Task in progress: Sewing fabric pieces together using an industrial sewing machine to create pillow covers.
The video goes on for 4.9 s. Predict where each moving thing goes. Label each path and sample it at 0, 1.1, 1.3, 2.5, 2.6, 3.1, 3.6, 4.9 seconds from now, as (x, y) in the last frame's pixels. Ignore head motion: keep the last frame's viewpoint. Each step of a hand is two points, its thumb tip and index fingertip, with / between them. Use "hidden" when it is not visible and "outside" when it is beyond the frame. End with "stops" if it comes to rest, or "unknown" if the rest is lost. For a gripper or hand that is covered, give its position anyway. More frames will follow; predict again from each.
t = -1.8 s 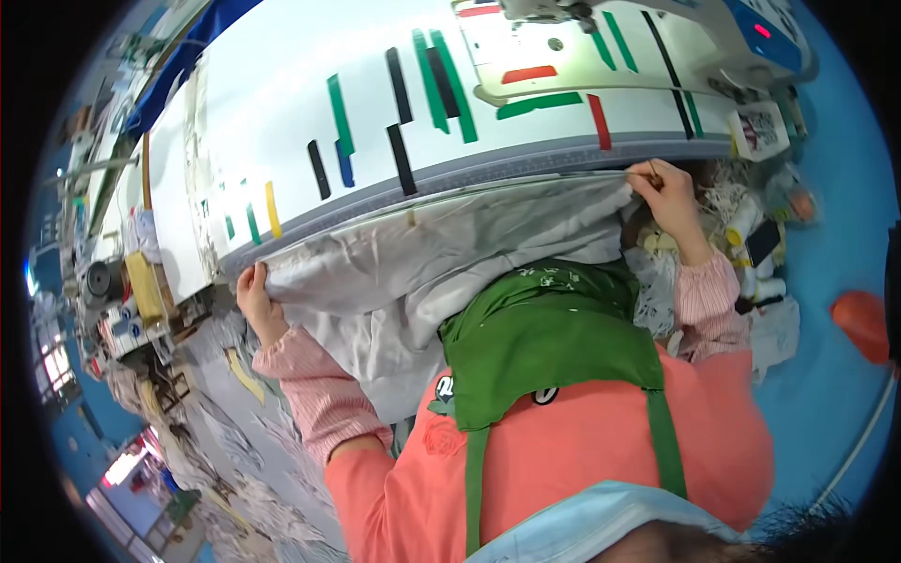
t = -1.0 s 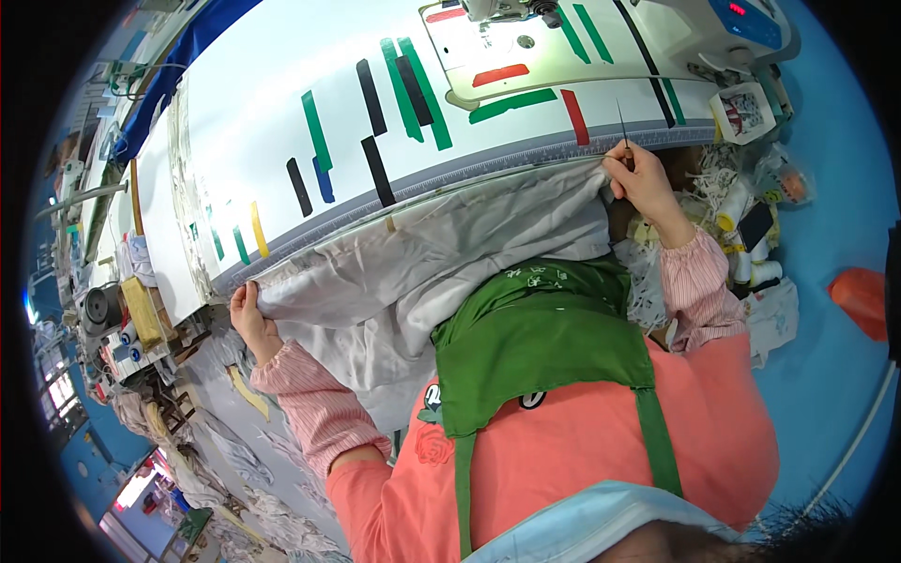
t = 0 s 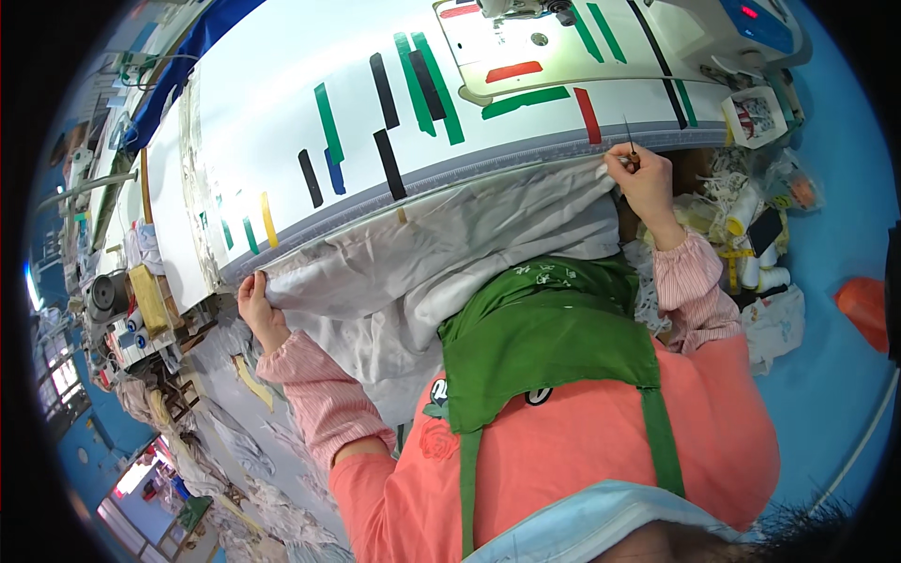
light grey and green fabric pillow cover: (425, 256) (558, 236) (560, 233) (562, 222) (575, 225) (558, 223) (526, 184) (505, 159)
small dark thread snips: (632, 153) (708, 77) stops
left hand: (257, 272)/(253, 274) (556, 184)/(554, 177) (554, 180)/(552, 173) (546, 173)/(548, 172) (544, 157)/(541, 155) (548, 145)/(541, 142) (490, 90)/(486, 82) (481, 90)/(483, 82)
right hand: (611, 154)/(612, 154) (604, 228)/(603, 202) (594, 230)/(587, 207) (594, 214)/(585, 200) (626, 177)/(617, 159) (579, 156)/(574, 117) (543, 89)/(535, 65) (522, 65)/(530, 62)

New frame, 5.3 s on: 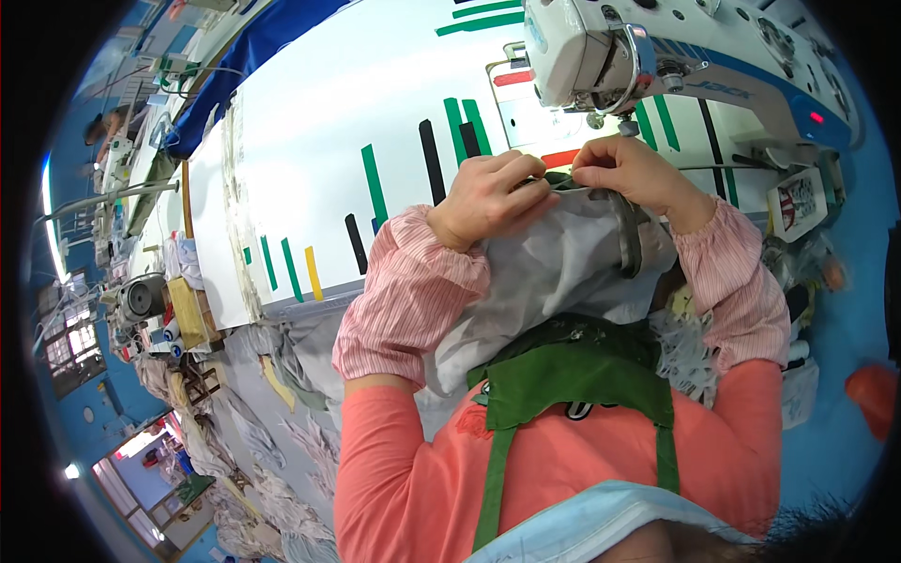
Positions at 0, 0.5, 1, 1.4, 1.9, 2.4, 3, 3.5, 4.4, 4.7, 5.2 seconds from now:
light grey and green fabric pillow cover: (549, 260) (546, 267) (543, 279) (541, 295) (541, 322) (539, 328) (544, 306) (547, 304) (550, 285) (549, 267) (549, 246)
left hand: (544, 194)/(542, 186) (553, 194)/(533, 188) (557, 190)/(559, 178) (559, 216)/(561, 203) (570, 234)/(564, 223) (581, 237)/(578, 226) (564, 220)/(556, 213) (559, 223)/(553, 217) (549, 182)/(546, 175) (542, 151)/(537, 147) (537, 128)/(533, 127)
right hand: (574, 176)/(574, 178) (580, 175)/(581, 172) (593, 180)/(593, 186) (597, 204)/(596, 202) (596, 248)/(591, 229) (579, 262)/(587, 233) (613, 228)/(607, 219) (632, 229)/(634, 229) (633, 186)/(638, 186) (609, 148)/(611, 141) (612, 134)/(570, 125)

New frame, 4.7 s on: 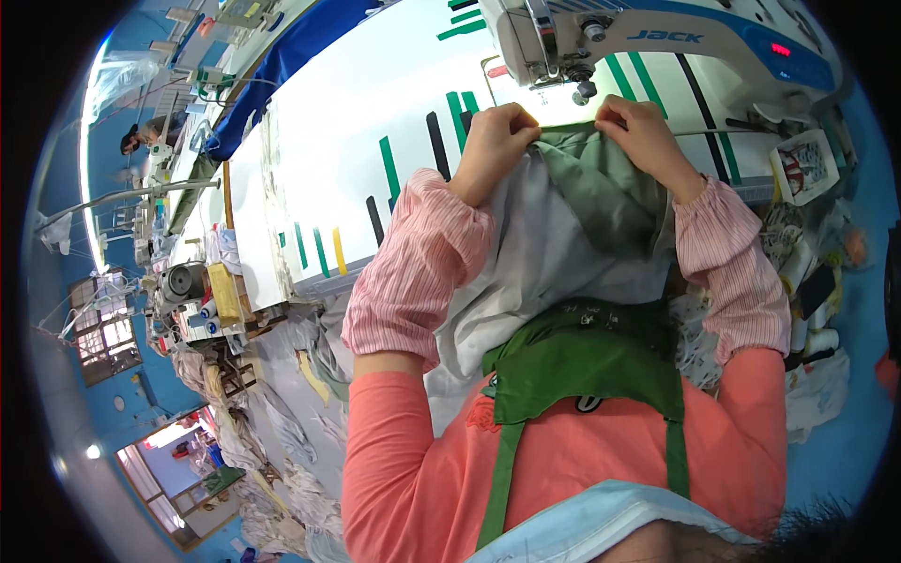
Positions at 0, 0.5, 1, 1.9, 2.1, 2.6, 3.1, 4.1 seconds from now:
light grey and green fabric pillow cover: (552, 239) (552, 219) (552, 211) (554, 211) (553, 219) (552, 255) (551, 270) (545, 290)
left hand: (537, 130)/(533, 128) (533, 112)/(531, 112) (531, 105)/(523, 105) (520, 92)/(515, 93) (526, 95)/(516, 95) (539, 179)/(534, 176) (544, 198)/(544, 193) (569, 237)/(572, 242)
right hand: (601, 124)/(602, 117) (604, 111)/(561, 105) (602, 102)/(600, 96) (607, 96)/(608, 98) (602, 92)/(597, 88) (607, 183)/(592, 167) (581, 201)/(581, 187) (596, 233)/(588, 224)

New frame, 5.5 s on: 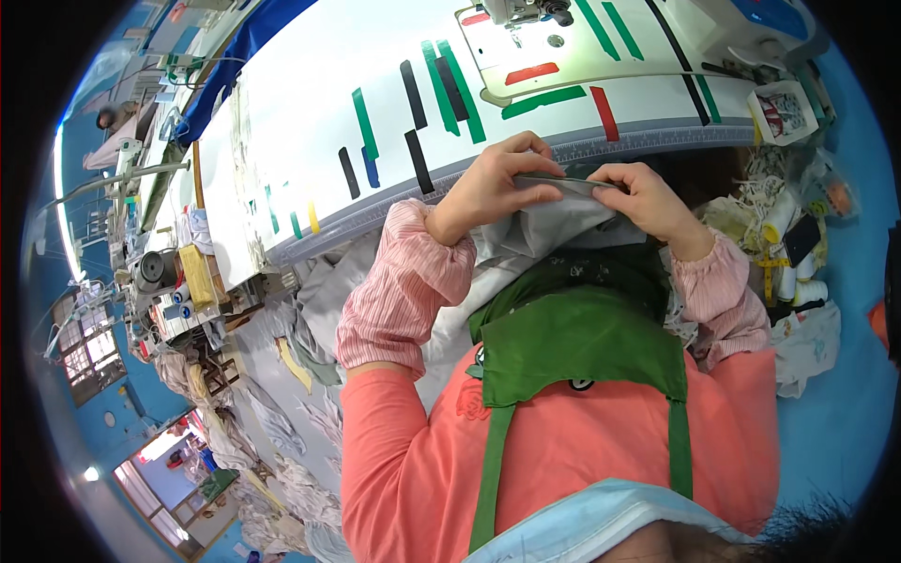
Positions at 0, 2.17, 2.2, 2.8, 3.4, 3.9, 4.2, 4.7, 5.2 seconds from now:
light grey and green fabric pillow cover: (532, 232) (508, 226) (508, 226) (524, 209) (538, 162) (547, 148) stops
left hand: (552, 184)/(554, 173) (513, 155)/(508, 152) (513, 156)/(507, 152) (505, 135)/(500, 133) (511, 62)/(501, 66) (510, 53)/(494, 56) (510, 53)/(494, 54) (504, 46)/(490, 47) (504, 43)/(493, 39)
right hand: (596, 196)/(588, 193) (572, 159)/(569, 142) (577, 159)/(573, 142) (619, 131)/(625, 132) (598, 46)/(603, 44) (596, 37)/(603, 35) (594, 32)/(600, 30) (590, 23)/(593, 21) (555, 36)/(568, 29)

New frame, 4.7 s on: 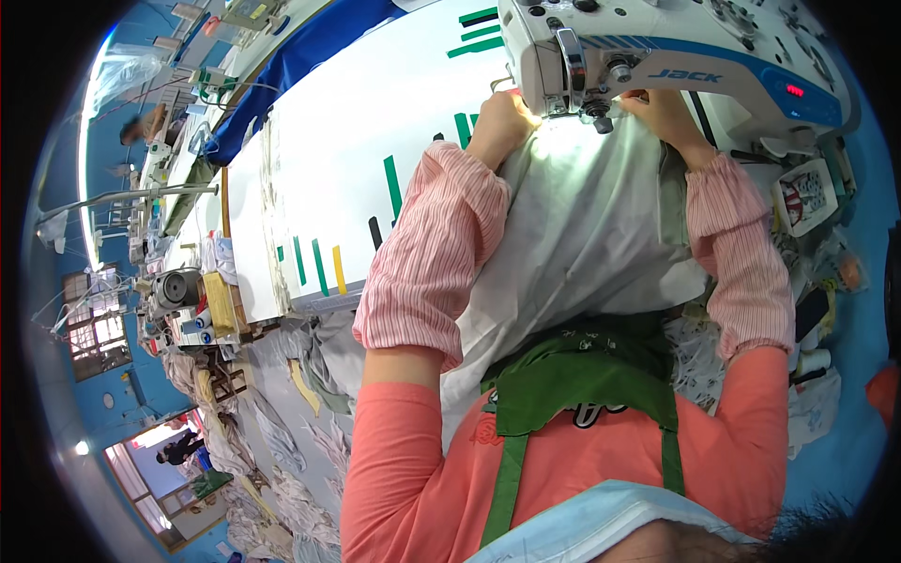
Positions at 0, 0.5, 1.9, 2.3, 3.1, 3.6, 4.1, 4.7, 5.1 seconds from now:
light grey and green fabric pillow cover: (570, 225) (566, 230) (559, 238) (563, 242) (560, 234) (559, 233) (559, 233) (553, 244) (563, 237)
left hand: (538, 120)/(524, 118) (538, 116)/(528, 109) (544, 132)/(531, 131) (542, 135)/(534, 136) (538, 123)/(525, 119) (525, 110)/(523, 108) (532, 112)/(522, 101) (552, 148)/(543, 146) (510, 364)/(519, 327)
right hand: (625, 101)/(629, 98) (590, 119)/(604, 110) (590, 116)/(594, 113) (582, 147)/(572, 137) (589, 134)/(566, 125) (584, 128)/(576, 125) (591, 130)/(592, 131) (581, 137)/(596, 127) (648, 171)/(644, 167)

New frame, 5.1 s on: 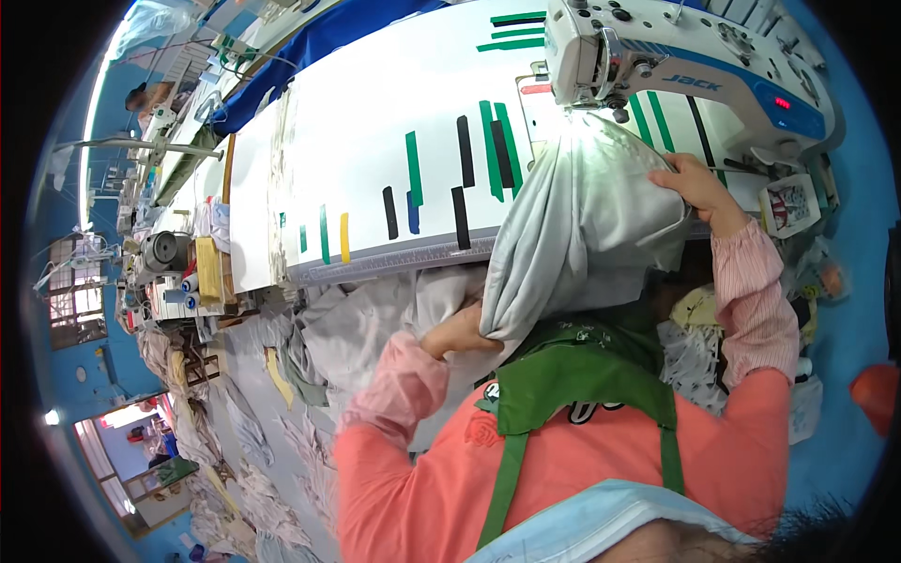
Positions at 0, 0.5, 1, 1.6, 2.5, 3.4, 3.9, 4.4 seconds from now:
light grey and green fabric pillow cover: (570, 225) (440, 188) (478, 157) (451, 144) (437, 144) (448, 171) (453, 204) (465, 206)
left hand: (508, 347)/(518, 312) (279, 71)/(280, 58) (401, 67)/(404, 57) (577, 195)/(581, 164) (569, 173)/(550, 166) (546, 231)/(554, 226) (579, 282)/(592, 251) (581, 278)/(594, 266)
right hand: (652, 172)/(648, 170) (606, 207)/(602, 207) (571, 235)/(559, 235) (583, 234)/(571, 235) (581, 217)/(571, 215) (589, 267)/(584, 264) (593, 264)/(578, 266) (596, 272)/(582, 273)

